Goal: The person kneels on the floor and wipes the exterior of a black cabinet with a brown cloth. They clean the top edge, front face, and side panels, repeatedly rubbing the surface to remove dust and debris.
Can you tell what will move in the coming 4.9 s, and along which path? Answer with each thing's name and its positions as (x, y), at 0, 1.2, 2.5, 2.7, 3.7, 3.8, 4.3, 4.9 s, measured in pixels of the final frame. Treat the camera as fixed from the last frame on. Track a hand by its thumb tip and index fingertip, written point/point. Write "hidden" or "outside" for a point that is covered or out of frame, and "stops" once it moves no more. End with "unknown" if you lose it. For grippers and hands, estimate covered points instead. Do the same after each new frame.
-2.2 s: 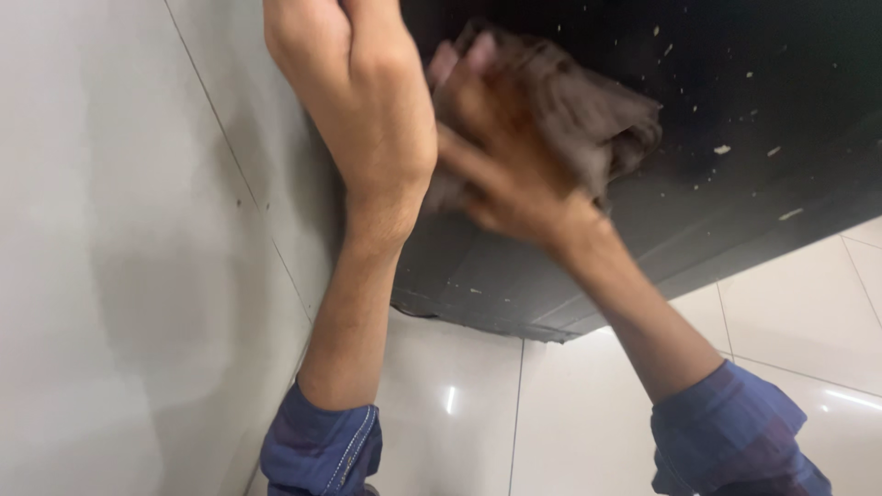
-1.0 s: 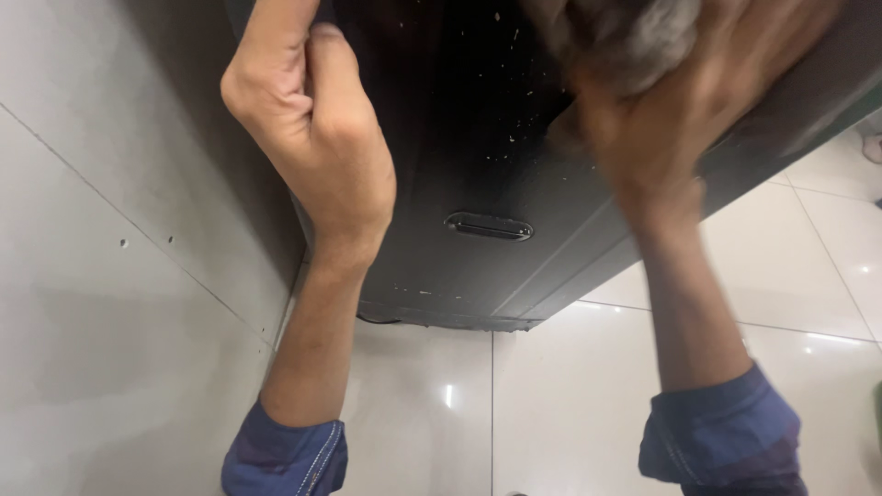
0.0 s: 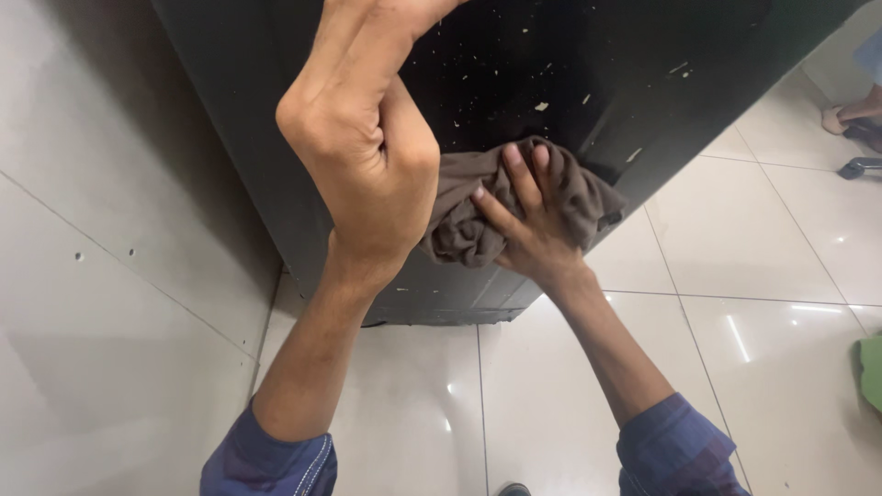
brown cloth: (521, 201) (677, 67) (590, 222) (713, 100) (643, 130) (587, 192) (601, 93) (570, 31)
left hand: (381, 80)/outside (453, 100)/(528, 28) (488, 101)/(566, 33) (485, 98)/(563, 48) (473, 134)/(595, 43) (476, 133)/(590, 43) (447, 98)/outside (355, 74)/outside
right hand: (454, 234)/(466, 176) (594, 108)/(696, 34) (531, 220)/(584, 195) (645, 124)/(750, 92) (535, 167)/(652, 147) (509, 201)/(607, 179) (508, 153)/(592, 87) (476, 86)/outside

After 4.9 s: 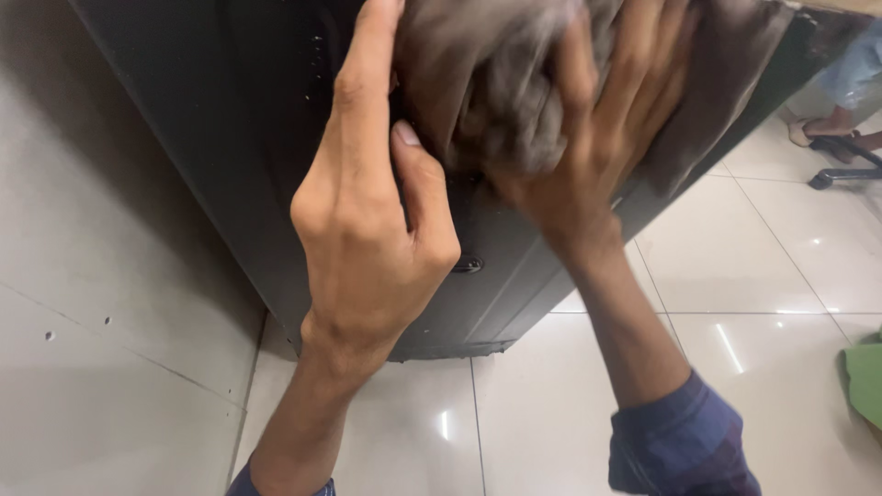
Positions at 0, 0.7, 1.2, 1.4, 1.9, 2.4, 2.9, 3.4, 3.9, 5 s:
brown cloth: (572, 80) (486, 147) (237, 110) (436, 105) (446, 111) (220, 84) (604, 144) (327, 82) (390, 131) (373, 190)
left hand: (380, 135)/(381, 17) (238, 135)/(178, 31) (248, 117)/(183, 40) (235, 142)/(146, 43) (168, 112)/(76, 40) (70, 123)/outside (169, 99)/(118, 33) (81, 124)/outside (35, 93)/(20, 60) (133, 111)/(156, 156)
right hand: (483, 128)/(562, 37) (426, 215)/(416, 138) (225, 152)/(195, 75) (373, 175)/(344, 97) (379, 182)/(368, 99) (157, 140)/(44, 53) (538, 175)/(561, 114) (228, 150)/(158, 75) (326, 193)/(284, 122) (325, 254)/(285, 199)

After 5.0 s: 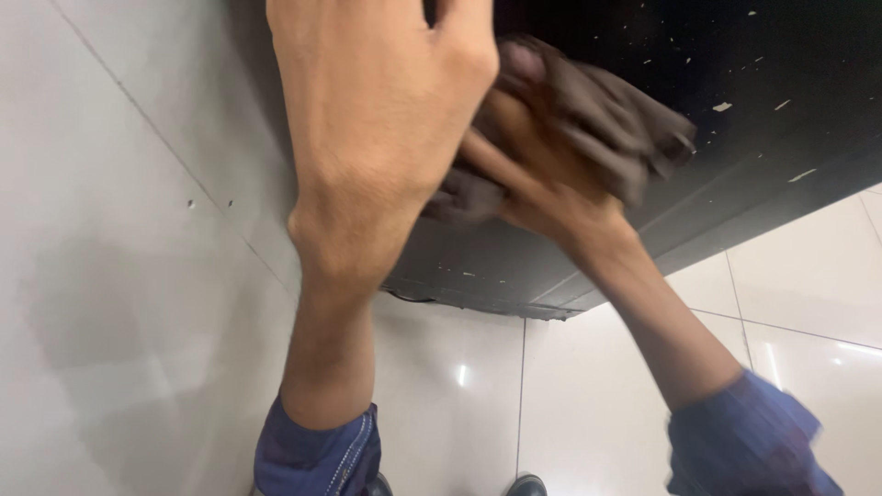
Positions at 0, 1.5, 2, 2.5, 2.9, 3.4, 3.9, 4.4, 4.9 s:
brown cloth: (551, 127) (841, 76) outside outside (793, 121) outside (693, 135) (665, 104) (665, 102)
left hand: outside/(452, 26) outside (547, 2)/outside (649, 56)/outside (767, 41)/outside (799, 148)/(866, 42) (752, 114)/(798, 1) (651, 90)/(738, 5) (691, 189)/(721, 98)
right hand: (471, 185)/(464, 117) (667, 107)/(872, 48) (512, 43)/outside (824, 86)/outside (708, 142)/(828, 91) (842, 154)/(823, 130) (636, 199)/(739, 143) (602, 159)/(662, 113) (734, 117)/(782, 64)

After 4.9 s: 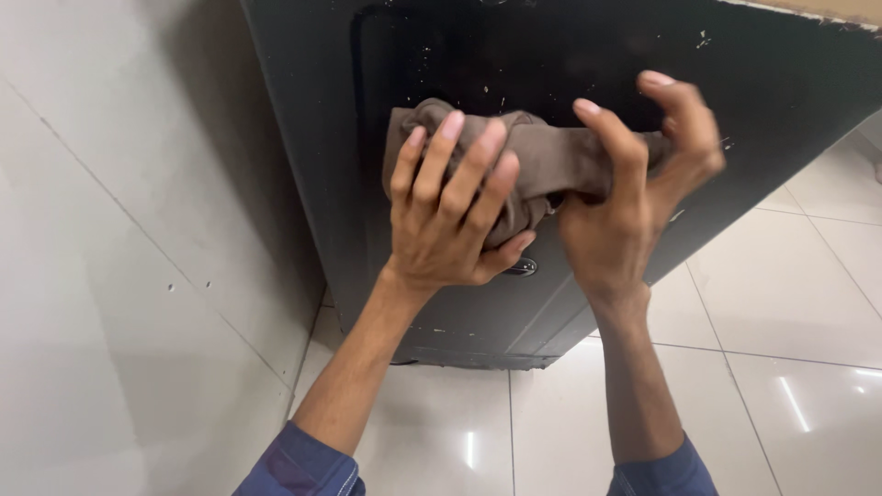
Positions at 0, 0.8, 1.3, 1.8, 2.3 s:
brown cloth: (496, 165) (472, 132) (512, 114) (649, 77) (620, 81)
left hand: (531, 230)/(517, 161) (525, 189)/(496, 128) (574, 142)/(563, 92) (695, 131)/(750, 91) (668, 119)/(722, 53)
right hand: (570, 167)/(572, 128) (561, 160)/(564, 109) (706, 159)/(687, 139) (767, 171)/(790, 121) (758, 184)/(847, 129)

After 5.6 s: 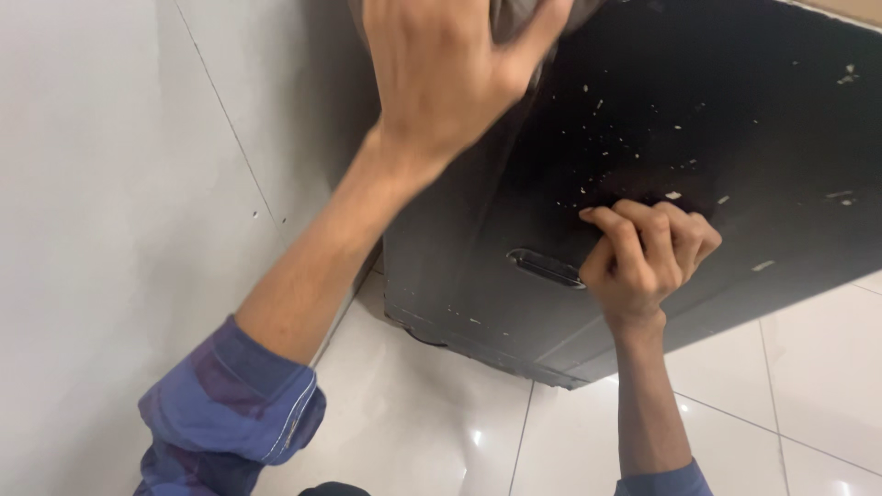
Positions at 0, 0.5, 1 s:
brown cloth: hidden (442, 152) (463, 75)
right hand: (621, 211)/(593, 215) (602, 211)/(577, 222) (586, 212)/(565, 220)

